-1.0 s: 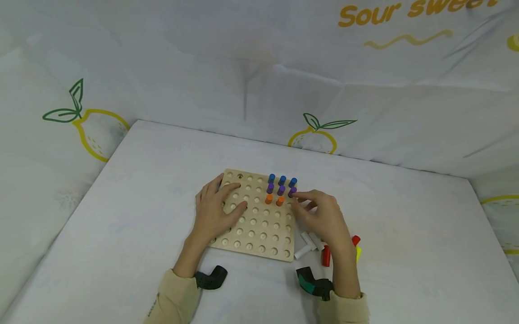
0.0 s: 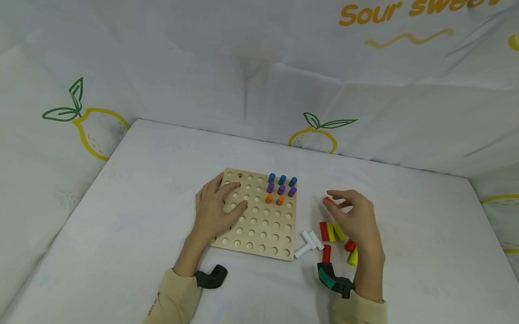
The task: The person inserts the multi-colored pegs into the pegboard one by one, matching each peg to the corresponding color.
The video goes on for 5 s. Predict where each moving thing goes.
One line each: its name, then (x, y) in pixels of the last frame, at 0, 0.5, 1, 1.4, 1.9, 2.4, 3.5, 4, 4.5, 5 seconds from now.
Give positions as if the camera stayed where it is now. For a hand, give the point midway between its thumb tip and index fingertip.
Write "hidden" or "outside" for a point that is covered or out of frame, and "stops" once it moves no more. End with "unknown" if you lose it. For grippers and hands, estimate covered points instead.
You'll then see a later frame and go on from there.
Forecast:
orange peg: (329, 202) (330, 202) (331, 205) (330, 205) (323, 200) (310, 196) (299, 195) (293, 197) (291, 200) (292, 202)
right hand: (333, 198) (335, 202) (332, 206) (331, 206) (324, 200) (314, 198) (302, 199) (297, 201) (295, 204) (296, 205)

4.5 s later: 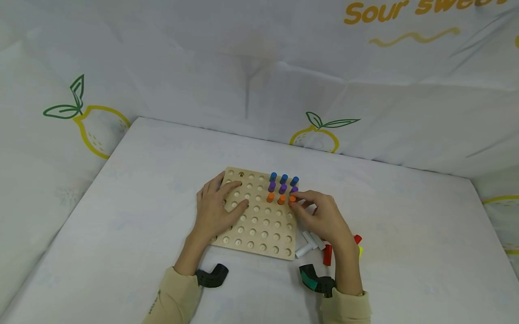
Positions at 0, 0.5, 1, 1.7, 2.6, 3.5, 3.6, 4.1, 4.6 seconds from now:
white peg: (304, 250) (304, 250) (304, 250) (304, 250) (303, 251) (303, 247) (302, 245) (294, 231) (285, 213)
right hand: (296, 204) (297, 205) (304, 207) (305, 242) (307, 257) (305, 253) (304, 251) (298, 236) (288, 219)

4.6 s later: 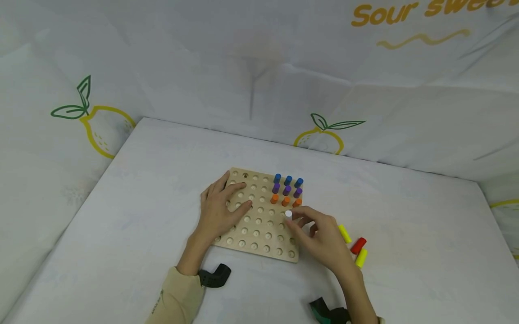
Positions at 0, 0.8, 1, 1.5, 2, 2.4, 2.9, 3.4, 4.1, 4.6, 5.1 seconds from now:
white peg: (289, 215) (273, 210) stops
right hand: (292, 221) (277, 214) (277, 213) (277, 213) (276, 214) (277, 214) (298, 220) (313, 235) (316, 241) (313, 239) (311, 238)

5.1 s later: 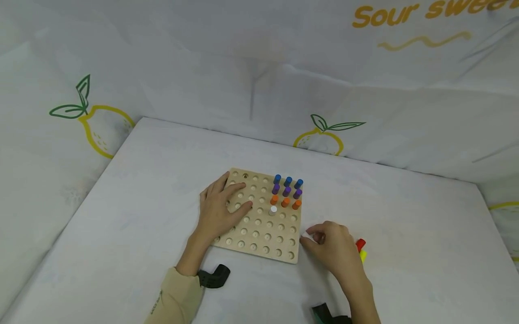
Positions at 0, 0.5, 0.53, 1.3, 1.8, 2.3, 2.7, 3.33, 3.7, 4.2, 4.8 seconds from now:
white peg: (307, 236) (306, 223) (306, 221) (292, 214) (285, 216) stops
white peg: hidden hidden hidden hidden hidden hidden hidden hidden (321, 242) (320, 237) (315, 233)
right hand: (311, 239) (309, 226) (308, 226) (296, 216) (289, 217) (289, 217) (290, 216) (295, 217) (321, 229) (321, 242) (318, 238)

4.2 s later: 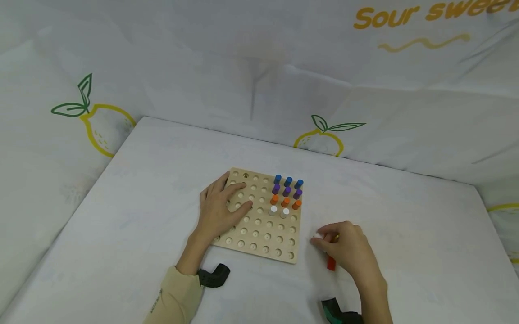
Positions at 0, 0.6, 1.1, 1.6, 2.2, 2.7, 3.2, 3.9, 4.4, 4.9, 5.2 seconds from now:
white peg: (319, 237) (315, 233) (313, 222) (310, 219) (312, 209) (299, 213) stops
right hand: (321, 242) (317, 238) (318, 226) (314, 222) (315, 213) (304, 217) (302, 219) (304, 219) (332, 215) (338, 231) (342, 235)

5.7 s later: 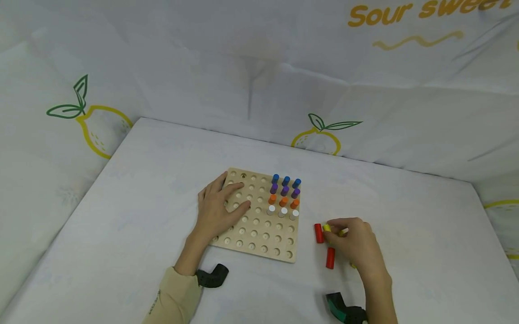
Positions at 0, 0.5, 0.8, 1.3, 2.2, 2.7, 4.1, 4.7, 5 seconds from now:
yellow peg: (328, 229) (324, 230) (322, 224) (315, 219) (289, 220) (271, 223) stops
red peg: (319, 233) (306, 233) stops
right hand: (333, 232) (328, 233) (325, 226) (318, 222) (292, 224) (274, 226) (275, 224) (311, 217) (330, 221)

